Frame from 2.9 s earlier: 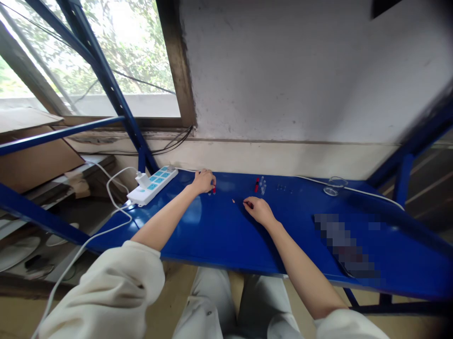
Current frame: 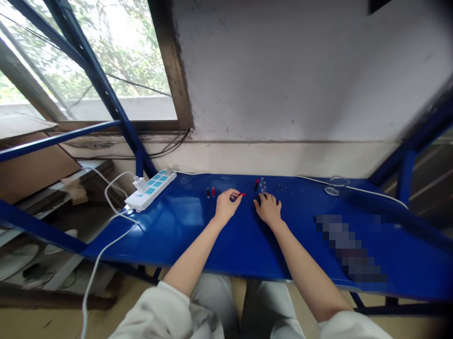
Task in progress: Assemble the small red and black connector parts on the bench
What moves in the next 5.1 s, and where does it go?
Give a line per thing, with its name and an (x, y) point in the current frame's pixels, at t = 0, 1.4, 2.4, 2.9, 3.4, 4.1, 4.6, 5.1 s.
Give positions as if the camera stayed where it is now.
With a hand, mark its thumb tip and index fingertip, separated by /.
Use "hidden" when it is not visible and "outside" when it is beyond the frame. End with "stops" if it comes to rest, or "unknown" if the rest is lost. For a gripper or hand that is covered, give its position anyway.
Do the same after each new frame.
red connector sleeve: (242, 195) (238, 193) (246, 198) (228, 190) (219, 192) stops
translucent connector insert: (262, 191) (248, 193) hidden hidden hidden hidden hidden hidden
left hand: (241, 197)/(240, 196) (233, 195)/(232, 194) (242, 199)/(241, 196) (228, 187)/(229, 186) (218, 189)/(219, 189) (217, 190)/(219, 189) (219, 189)/(221, 184) (250, 193)/(255, 180)
right hand: (256, 200)/(259, 194) (256, 194)/(254, 195) (253, 196)/(249, 191) (252, 198)/(248, 190) (251, 199)/(246, 192) (251, 199)/(246, 193) (254, 200)/(250, 197) (260, 200)/(261, 193)

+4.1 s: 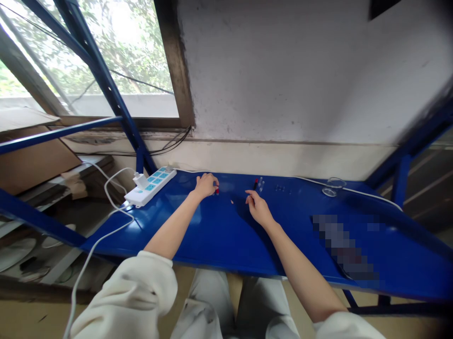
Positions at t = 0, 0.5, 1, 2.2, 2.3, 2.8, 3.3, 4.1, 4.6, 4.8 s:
black connector sleeve: hidden hidden hidden (232, 197) (232, 197) (237, 193) (239, 191) (245, 195) stops
translucent connector insert: (260, 186) (260, 186) (260, 186) (260, 186) (260, 186) (252, 189) (249, 191) hidden hidden hidden
left hand: (216, 188)/(219, 187) (219, 187)/(221, 183) (249, 191)/(254, 179) (238, 195)/(238, 194) (237, 195)/(237, 194) (237, 194)/(235, 192) (236, 192)/(234, 191) (242, 197)/(241, 194) (244, 198)/(244, 196) (247, 195)/(247, 194)
right hand: (249, 198)/(245, 192) (252, 198)/(248, 196) (259, 199)/(259, 192) (254, 195)/(258, 189) (254, 195)/(258, 189) (257, 192)/(255, 190) (258, 189)/(256, 191) (252, 192)/(250, 192) (251, 200)/(248, 190) (251, 201)/(248, 190)

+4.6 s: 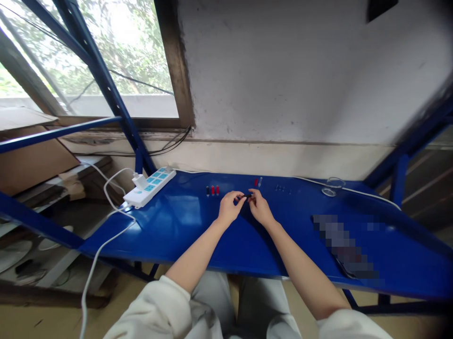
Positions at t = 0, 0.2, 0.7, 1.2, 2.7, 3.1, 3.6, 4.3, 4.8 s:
black connector sleeve: (246, 196) (245, 194) (225, 187) stops
red connector sleeve: (256, 183) (256, 183) (256, 183) (256, 183) (256, 183) (254, 185) (251, 189) (242, 194) (240, 191)
translucent connector insert: (260, 181) (260, 181) (260, 181) (260, 181) (260, 181) (260, 181) (260, 181) (260, 181) (251, 189)
left hand: (244, 198)/(245, 196) (247, 195)/(248, 194) (225, 182)/(226, 182) (223, 185)/(224, 185) (252, 189)/(256, 177) (252, 187)/(259, 177) (249, 189)/(249, 188) (239, 196)/(238, 194) (237, 193)/(235, 192)
right hand: (251, 200)/(249, 190) (251, 201)/(249, 190) (250, 202)/(246, 191) (250, 203)/(245, 192) (259, 200)/(259, 189) (260, 202)/(258, 191) (254, 197)/(257, 190) (253, 190)/(253, 187) (260, 187)/(258, 189)

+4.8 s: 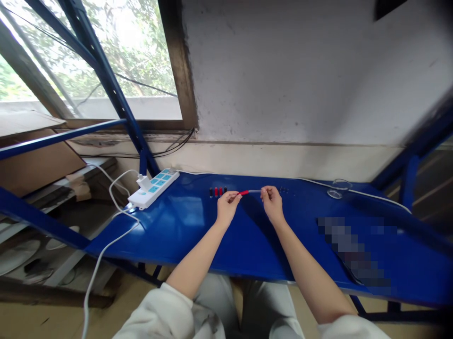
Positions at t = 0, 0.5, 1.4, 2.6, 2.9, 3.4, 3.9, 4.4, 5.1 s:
red connector sleeve: (244, 193) (250, 196) (233, 190) (230, 191) (230, 191) (231, 191) (231, 191) (231, 191) (240, 195)
left hand: (241, 195)/(239, 193) (247, 199)/(245, 196) (234, 186)/(234, 187) (234, 180)/(236, 179) (240, 193)/(242, 198) (240, 198)/(241, 205) (240, 198)/(241, 205) (242, 203)/(241, 195) (233, 194)/(233, 186)
right hand: (264, 190)/(262, 191) (256, 192)/(256, 194) (256, 194)/(251, 190) (255, 195)/(250, 191) (255, 196)/(251, 193) (254, 198)/(251, 196) stops

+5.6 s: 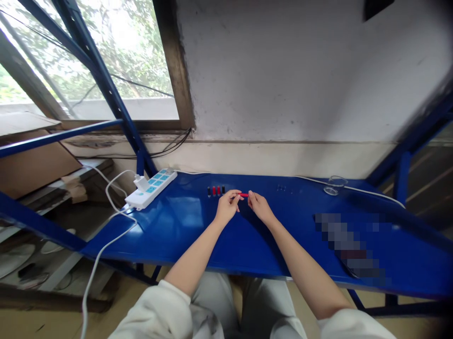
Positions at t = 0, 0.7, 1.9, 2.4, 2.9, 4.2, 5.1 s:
black connector sleeve: (223, 190) (223, 190) (223, 190) (223, 190) (223, 190) hidden (241, 194)
red connector sleeve: (244, 196) (240, 194) (244, 199) (262, 184) (258, 184) stops
left hand: (240, 195)/(241, 193) (236, 191)/(236, 195) (240, 196)/(241, 198) (238, 201)/(240, 203) (238, 202)/(240, 204) (228, 198)/(221, 183) (237, 194)/(237, 192)
right hand: (251, 191)/(250, 203) (245, 197)/(246, 197) (243, 202)/(246, 205) (261, 187)/(263, 189) (259, 187)/(260, 188) (254, 193)/(255, 196) (251, 190)/(250, 202)

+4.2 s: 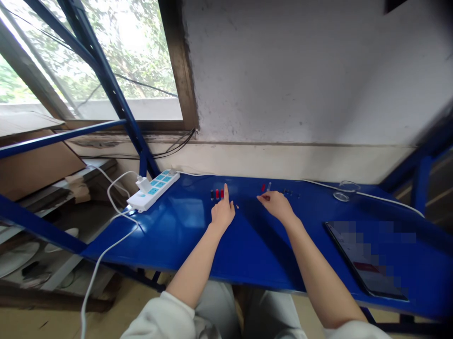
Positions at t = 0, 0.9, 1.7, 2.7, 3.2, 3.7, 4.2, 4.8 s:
black connector sleeve: hidden (246, 199) (249, 202) (247, 202) (251, 200) (249, 201) (244, 205) (262, 196)
left hand: (232, 202)/(225, 186) (241, 199)/(242, 196) (243, 200)/(244, 203) (240, 196)/(242, 206) (236, 193)/(237, 201) (241, 197)/(241, 202) (242, 198)/(245, 198) (248, 206)/(252, 204)
right hand: (259, 197)/(261, 201) (256, 195)/(256, 207) (255, 196)/(257, 209) (254, 197)/(253, 208) (251, 200)/(250, 199) (252, 199)/(251, 197) (245, 205)/(245, 205) (260, 197)/(263, 200)

